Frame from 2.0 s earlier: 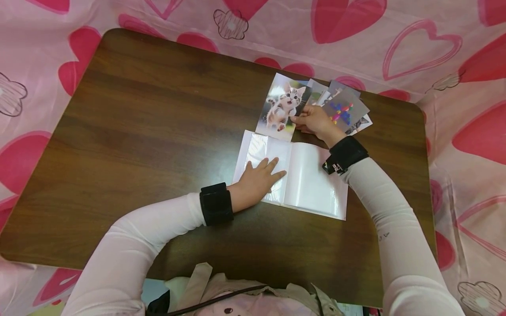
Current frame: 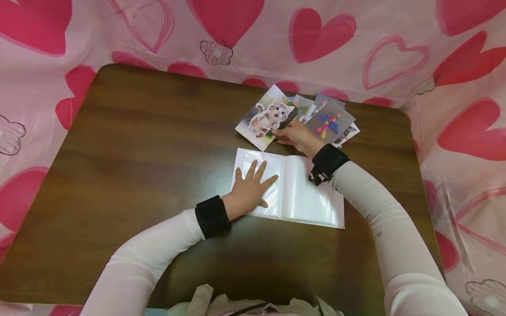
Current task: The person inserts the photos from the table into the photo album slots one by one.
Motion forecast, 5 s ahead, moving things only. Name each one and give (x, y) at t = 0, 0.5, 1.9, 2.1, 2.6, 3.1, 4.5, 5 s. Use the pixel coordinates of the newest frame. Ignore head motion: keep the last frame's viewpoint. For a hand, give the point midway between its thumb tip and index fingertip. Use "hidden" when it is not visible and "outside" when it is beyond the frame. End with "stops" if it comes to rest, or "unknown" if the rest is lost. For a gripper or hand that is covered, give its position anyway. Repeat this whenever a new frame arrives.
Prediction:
white photo album: (286, 188) (286, 188) (285, 187) (285, 188) (285, 188) (285, 189) (281, 188) (264, 190)
pale kitten photo: (267, 118) (272, 119) (270, 138) (262, 146) (264, 159) (263, 182) (248, 190) (248, 190)
left hand: (270, 192) (270, 192) (270, 193) (271, 195) (272, 207) (273, 208) (266, 210) (254, 208)
right hand: (271, 128) (272, 131) (278, 145) (274, 142) (267, 128) (267, 146) (340, 118) (341, 120)

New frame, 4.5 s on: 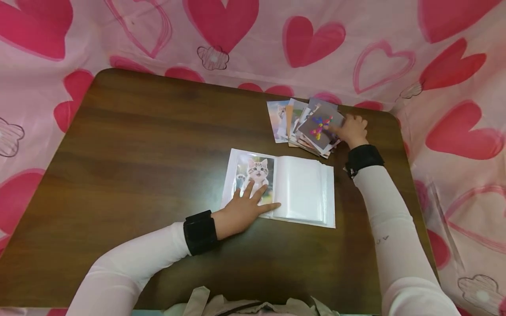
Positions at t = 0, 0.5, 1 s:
white photo album: (277, 188) (261, 189) (259, 188)
left hand: (263, 209) (251, 208) (280, 203)

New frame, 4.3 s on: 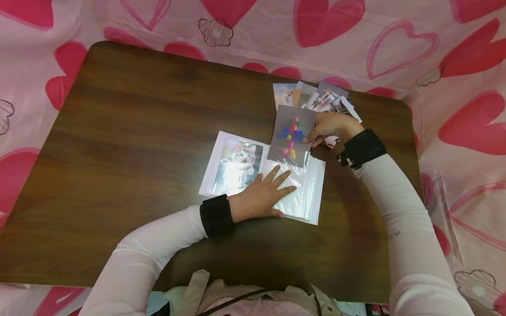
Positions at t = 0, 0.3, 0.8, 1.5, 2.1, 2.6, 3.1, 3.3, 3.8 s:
white photo album: (263, 177) (262, 178) (263, 178) (263, 179) (266, 179) (276, 180) (280, 183) (278, 182) (289, 180)
gray photo with colorful toy: (292, 138) (291, 138) (284, 167) (283, 179) (285, 181) (295, 177) hidden hidden hidden
tabby cat photo with pink heart and white paws: (339, 116) (339, 116) (339, 116) (339, 116) (337, 117) (336, 118) (329, 109) (326, 104) (282, 104)
left hand: (287, 203) (286, 207) (288, 207) (287, 207) (279, 201) (290, 197) (235, 180) (255, 191) (271, 195)
right hand: (299, 133) (298, 112) (289, 140) (291, 157) unknown

